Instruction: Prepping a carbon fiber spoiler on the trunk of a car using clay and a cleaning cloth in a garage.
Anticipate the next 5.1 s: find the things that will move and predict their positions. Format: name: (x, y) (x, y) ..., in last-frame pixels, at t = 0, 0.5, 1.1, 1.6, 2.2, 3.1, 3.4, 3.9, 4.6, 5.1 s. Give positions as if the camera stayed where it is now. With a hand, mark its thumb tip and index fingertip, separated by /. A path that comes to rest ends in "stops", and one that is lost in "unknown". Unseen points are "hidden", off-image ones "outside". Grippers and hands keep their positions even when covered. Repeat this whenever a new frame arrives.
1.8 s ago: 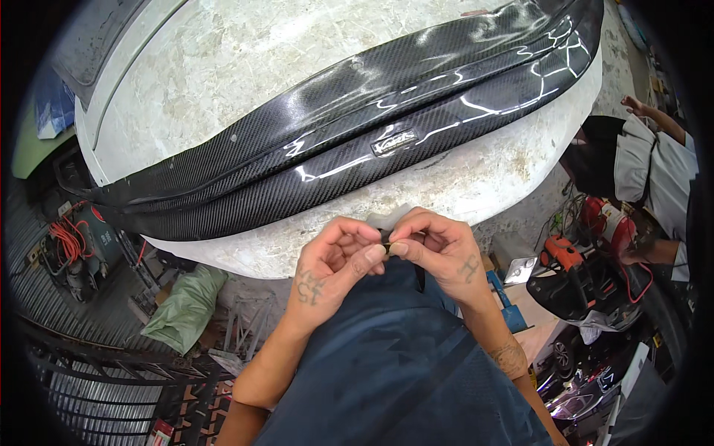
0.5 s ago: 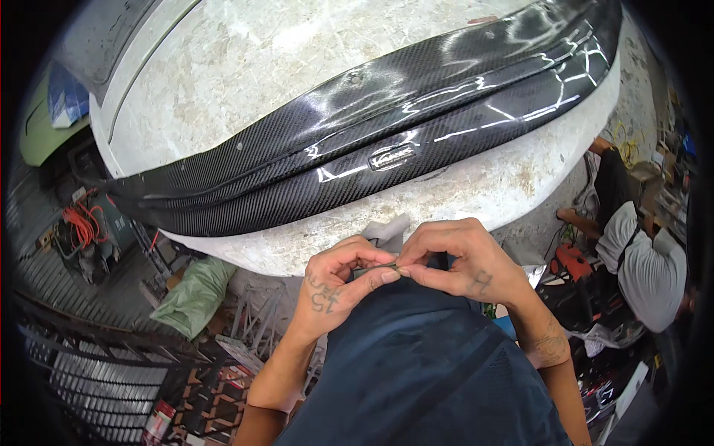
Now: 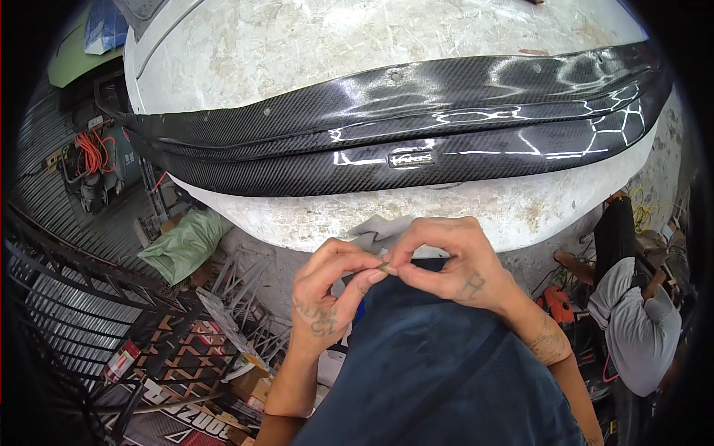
olive green clay strip: (379, 269) (366, 241) (348, 206) (374, 190) (370, 157) (360, 201) (372, 181) (386, 167) hidden hidden
left hand: (381, 273)/(376, 259) (273, 296)/(273, 298) (363, 187)/(355, 176) (387, 172)/(380, 164) (367, 153)/(356, 164) (361, 171)/(356, 170) (371, 159)/(370, 165) (381, 156)/(375, 169) (382, 155)/(376, 169) (370, 159)/(368, 169)
right hand: (397, 268)/(395, 257) (366, 288)/(355, 251) (418, 159)/(401, 172) (413, 152)/(401, 167) (389, 146)/(380, 171) (407, 153)/(397, 166) (407, 151)/(396, 166) (408, 153)/(397, 165) (404, 154)/(398, 167) (403, 153)/(396, 165)

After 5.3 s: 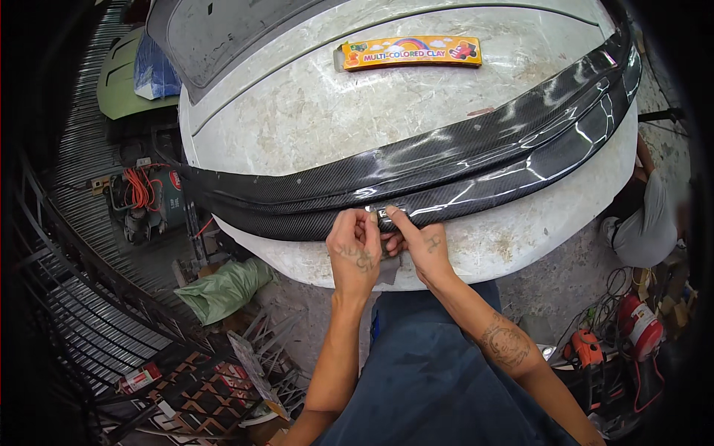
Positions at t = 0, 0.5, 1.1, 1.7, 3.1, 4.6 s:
left hand: (374, 211)/(371, 219) (371, 211)/(369, 215) (385, 223)/(387, 217) (388, 224)/(394, 217) (390, 221)/(384, 219) (406, 203)/(400, 204)
right hand: (391, 208)/(387, 219) (391, 208)/(387, 219) (439, 208)/(431, 217) (448, 197)/(439, 210) (470, 179)/(463, 183) (446, 188)/(437, 200)

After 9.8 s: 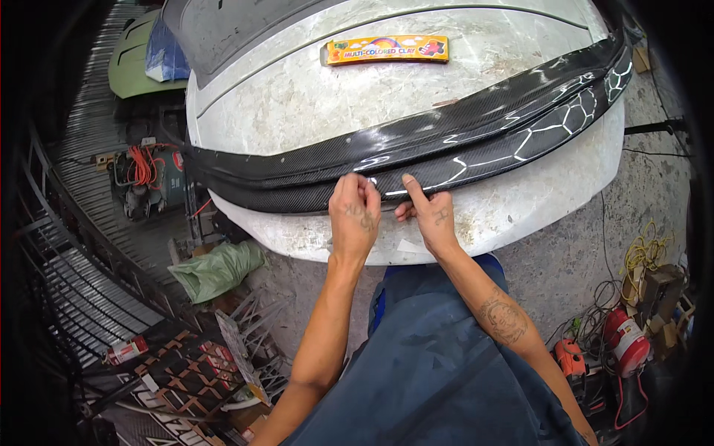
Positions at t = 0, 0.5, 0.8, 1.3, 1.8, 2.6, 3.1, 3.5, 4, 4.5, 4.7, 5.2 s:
olive green clay strip: hidden hidden hidden (358, 190) (348, 200) (333, 215) (290, 236) (284, 235) (271, 240) (268, 240) (266, 243) (287, 239)
small gray cloth: hidden hidden hidden hidden hidden (352, 242) (342, 241) (388, 174) (372, 201) (355, 178) (329, 189) (409, 230)
left hand: (369, 185)/(366, 190) (369, 179)/(367, 184) (370, 181)/(366, 189) (356, 183)/(359, 192) (369, 180)/(365, 189) (327, 198)/(331, 202) (285, 223)/(288, 225) (279, 223)/(282, 225) (266, 228)/(269, 230) (261, 229)/(266, 230) (261, 232)/(263, 233) (282, 228)/(286, 230)
right hand: (408, 174)/(403, 191) (405, 176)/(400, 192) (407, 179)/(402, 196) (406, 179)/(402, 194) (406, 177)/(402, 195) (411, 176)/(406, 194) (352, 247)/(356, 234) (397, 188)/(402, 169) (388, 208)/(389, 197) (357, 191)/(359, 176) (339, 208)/(339, 194) (413, 233)/(416, 224)

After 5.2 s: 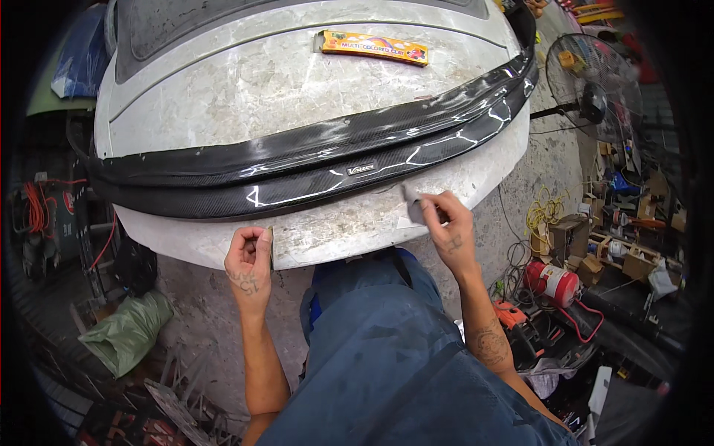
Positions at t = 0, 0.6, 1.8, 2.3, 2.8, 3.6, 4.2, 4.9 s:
olive green clay strip: (271, 246) (286, 263) (371, 255) (352, 225) (356, 219) (359, 258) (367, 244) (363, 249)
small gray cloth: (414, 205) (363, 166) (358, 234) stops
left hand: (265, 233)/(265, 236) (278, 249)/(279, 253) (363, 255)/(354, 244) (359, 229)/(357, 221) (340, 222)/(337, 208) (362, 252)/(363, 252) (367, 251)/(360, 247) (370, 255)/(365, 245)
right hand: (421, 206)/(417, 200) (367, 184)/(366, 163) (381, 241)/(373, 247) (369, 235)/(362, 230) (366, 227)/(360, 219) (372, 243)/(364, 241) (377, 242)/(366, 236) (384, 246)/(379, 239)

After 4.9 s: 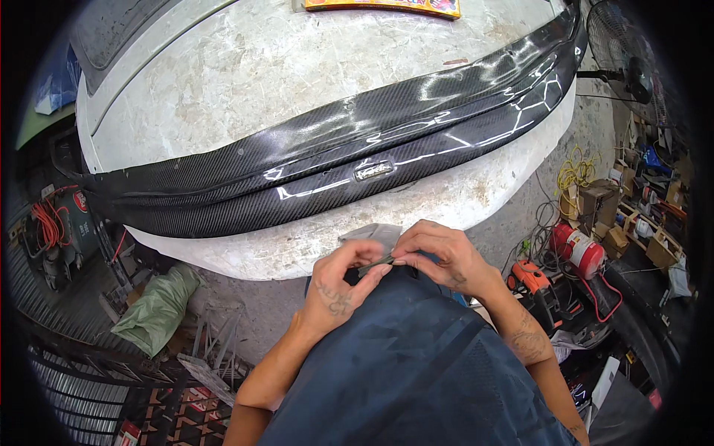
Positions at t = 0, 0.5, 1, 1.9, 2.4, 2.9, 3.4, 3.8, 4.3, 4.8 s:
olive green clay strip: (377, 264) (385, 260) (359, 259) (380, 172) (381, 174) (383, 176) (385, 178) hidden hidden hidden
left hand: (386, 269)/(381, 257) (379, 268)/(379, 261) (353, 267)/(352, 259) (372, 184)/(377, 172) (371, 180)/(376, 170) (377, 180)/(382, 171) stops
right hand: (402, 263)/(397, 253) (398, 263)/(393, 245) (380, 222)/(378, 167) (408, 154)/(393, 181) (399, 153)/(389, 179) stops

